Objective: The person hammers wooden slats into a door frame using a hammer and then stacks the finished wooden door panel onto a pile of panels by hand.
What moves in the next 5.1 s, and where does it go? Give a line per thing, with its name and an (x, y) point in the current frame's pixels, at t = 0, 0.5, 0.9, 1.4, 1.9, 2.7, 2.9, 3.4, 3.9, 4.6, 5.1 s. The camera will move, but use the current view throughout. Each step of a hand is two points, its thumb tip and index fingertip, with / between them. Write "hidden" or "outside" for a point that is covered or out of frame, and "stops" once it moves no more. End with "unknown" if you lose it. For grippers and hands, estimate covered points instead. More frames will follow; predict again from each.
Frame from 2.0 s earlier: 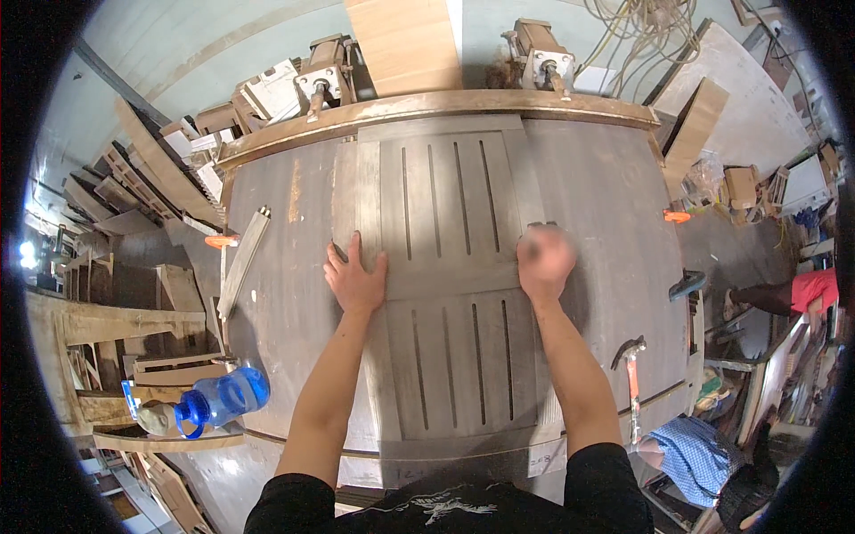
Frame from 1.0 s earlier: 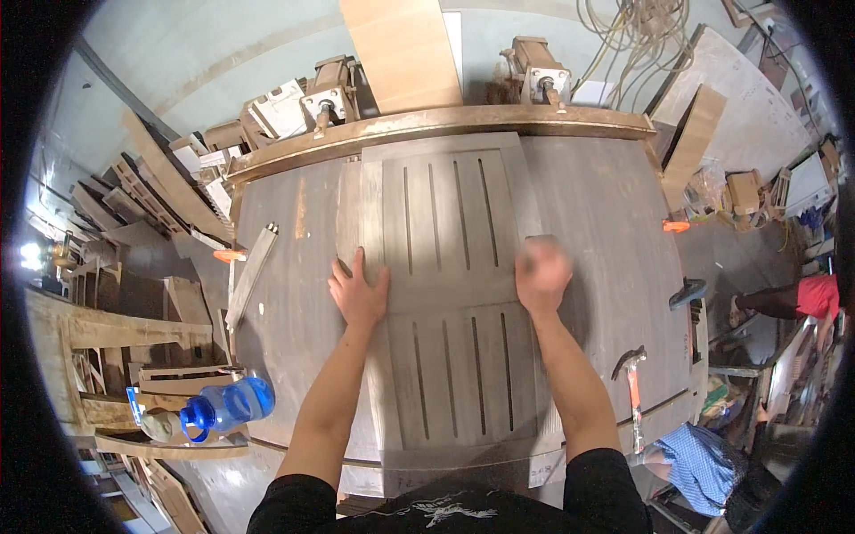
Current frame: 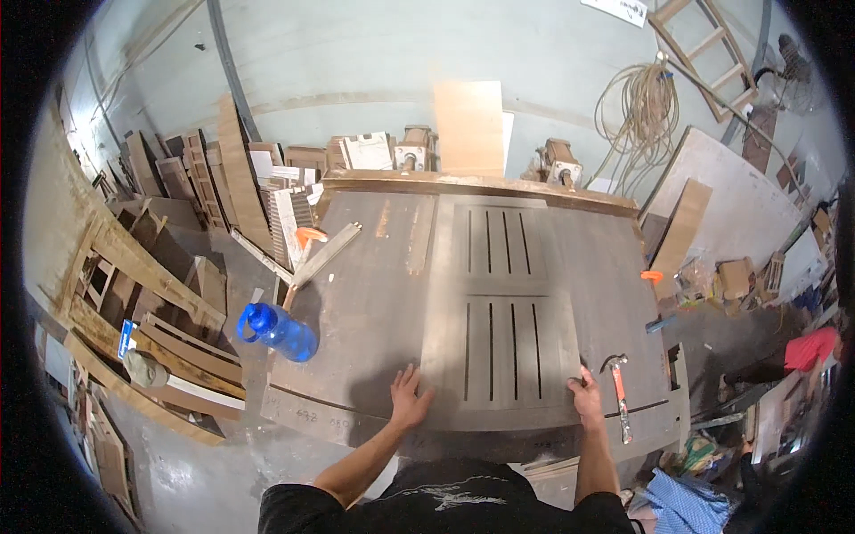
slatted wooden door panel: (501, 286) (532, 322) (492, 293) (495, 274) (502, 289) (486, 294) (488, 299) (500, 289) (507, 289) (504, 291) (488, 308)
claw hammer with orange handle: (620, 390) (620, 390) (620, 390) (611, 381) (676, 268) (575, 241) (649, 150) (651, 157) (621, 313) (630, 394) (630, 394)
left hand: (432, 392)/(421, 369) (508, 366)/(500, 333) (457, 310)/(446, 277) (446, 276)/(432, 248) (463, 271)/(440, 258) (480, 267)/(451, 258) (482, 267)/(454, 257) (481, 267)/(452, 254) (449, 274)/(422, 262) (369, 265)/(335, 275) (375, 363)/(370, 371)
right hand: (567, 382)/(573, 366) (567, 441)/(564, 394) (566, 388)/(579, 366) (606, 389)/(613, 380) (672, 283)/(667, 249) (584, 246)/(568, 204) (628, 203)/(621, 157) (607, 224)/(597, 178) (618, 332)/(618, 324) (518, 388)/(518, 382) (539, 371)/(545, 367)

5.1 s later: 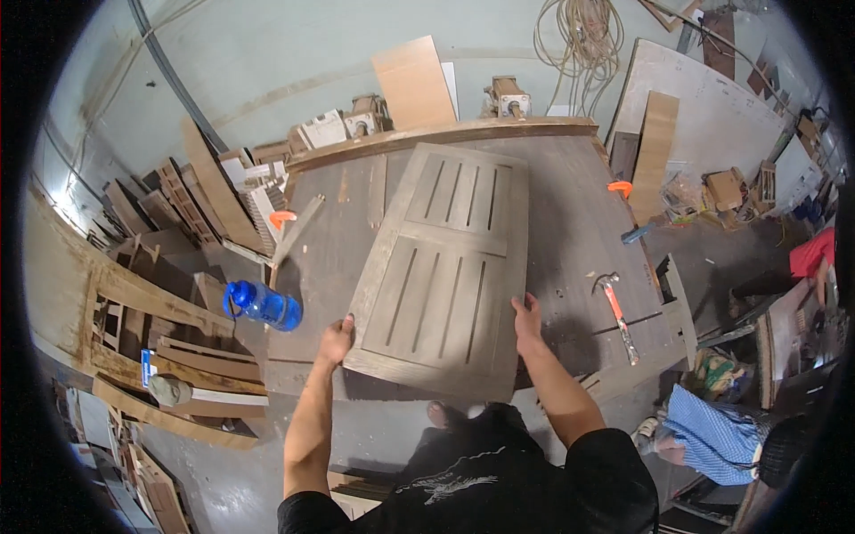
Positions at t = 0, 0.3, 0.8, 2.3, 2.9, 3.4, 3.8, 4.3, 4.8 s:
slatted wooden door panel: (449, 244) (461, 256) (465, 268) (406, 243) (234, 484) outside outside outside outside
left hand: (352, 316)/(352, 326) (397, 358)/(388, 349) (408, 396)/(391, 374) (351, 363)/(356, 361) outside/(335, 529) outside outside (392, 533)/(402, 522) (341, 472)/(344, 467)
right hand: (516, 299)/(524, 296) (536, 298)/(540, 292) (540, 350)/(555, 328) (517, 278)/(515, 273) (254, 407)/(249, 397) (291, 504)/(292, 503) (318, 530)/(316, 526) (330, 515)/(331, 511) (337, 461)/(342, 459)

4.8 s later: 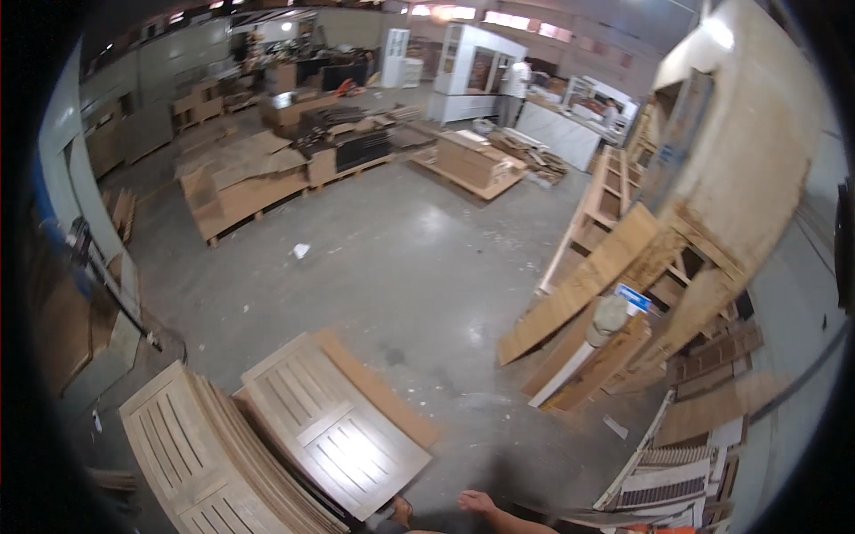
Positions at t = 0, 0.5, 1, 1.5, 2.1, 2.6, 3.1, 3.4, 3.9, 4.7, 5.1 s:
left hand: (461, 527)/(459, 523) outside outside unknown
right hand: (459, 495)/(457, 496) outside outside unknown

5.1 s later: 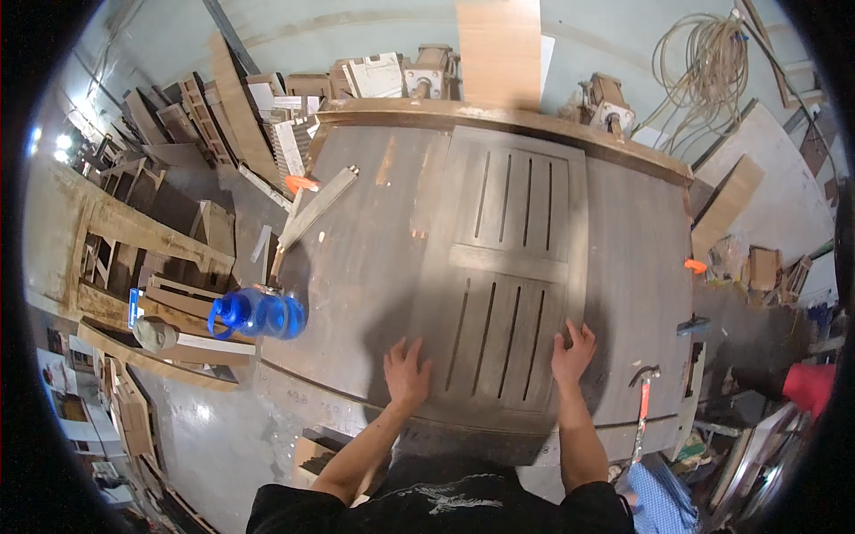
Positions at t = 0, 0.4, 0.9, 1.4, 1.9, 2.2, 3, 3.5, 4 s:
slatted wooden door panel: (508, 264) (508, 268) (508, 267) (504, 265) (504, 267) (504, 267) (506, 267) (509, 264) (528, 281)
left hand: (429, 363)/(421, 340) (427, 368)/(419, 345) (450, 235)/(434, 209) (452, 229)/(433, 206) (450, 229)/(432, 206) (450, 229)/(432, 205) (451, 227)/(434, 203) (418, 326)/(406, 301) (423, 381)/(413, 353)
right hand: (559, 338)/(569, 321) (557, 343)/(566, 328) (574, 256)/(585, 241) (568, 249)/(578, 235) (567, 250)/(576, 237) (567, 249)/(576, 237) (568, 249)/(579, 236) (549, 379)/(581, 358) (584, 405)/(591, 388)

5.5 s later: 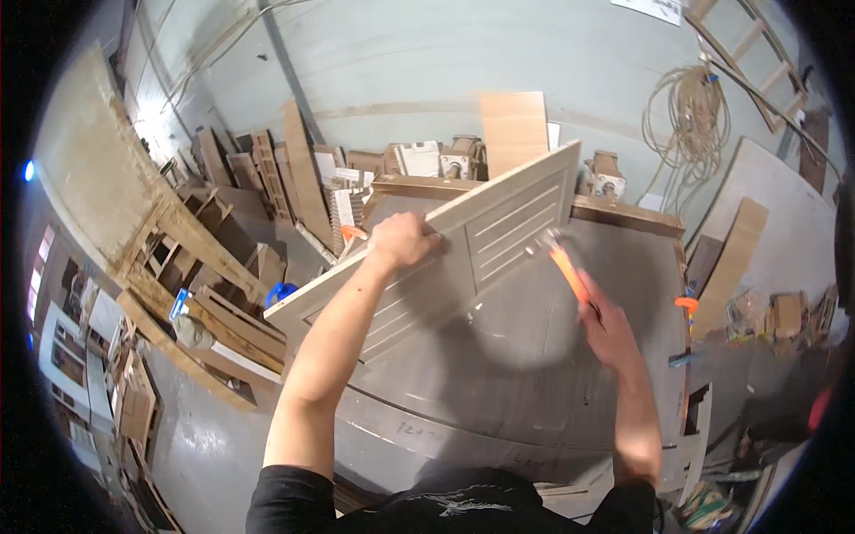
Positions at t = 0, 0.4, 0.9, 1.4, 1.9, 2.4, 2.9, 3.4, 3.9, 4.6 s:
slatted wooden door panel: (454, 260) (422, 261) (419, 262) (434, 262) (450, 250) (437, 294) (171, 380) (167, 482) outside outside
claw hammer with orange handle: (572, 278) (473, 169) (487, 101) (577, 269) (618, 396) stops
left hand: (437, 240)/(417, 233) (439, 244)/(423, 237) (442, 243)/(427, 238) (404, 253)/(386, 244) (318, 260)/(297, 269) (326, 348)/(317, 355) (246, 463)/(260, 471) (245, 529)/(256, 527) outside outside
right hand: (588, 313)/(587, 283) (509, 192)/(485, 164) (506, 165)/(508, 159) (586, 299)/(590, 265) (585, 394)/(597, 376) (495, 382)/(486, 383) (400, 330)/(408, 317) (216, 408)/(216, 399) (260, 492)/(261, 493) (290, 493)/(286, 489)

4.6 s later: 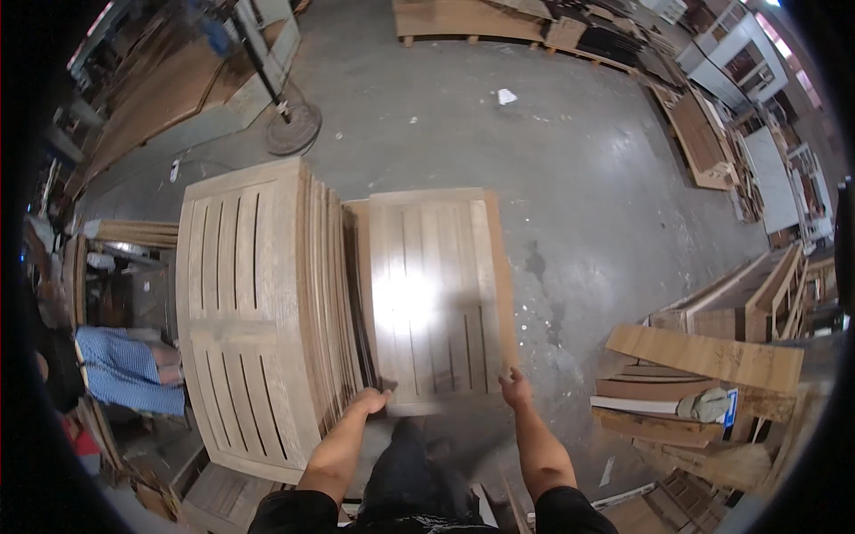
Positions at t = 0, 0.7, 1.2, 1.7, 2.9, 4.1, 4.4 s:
slatted wooden door panel: (430, 296) (461, 350) hidden hidden hidden hidden hidden
grooved wooden door panel: hidden hidden (224, 472) (224, 472) (233, 466) (216, 518) outside
left hand: (390, 388)/(376, 390) (449, 447)/(447, 437) outside outside outside unknown
right hand: (501, 377)/(511, 368) (437, 524)/(444, 518) outside outside (220, 500)/(223, 492) (254, 526)/(269, 530) outside

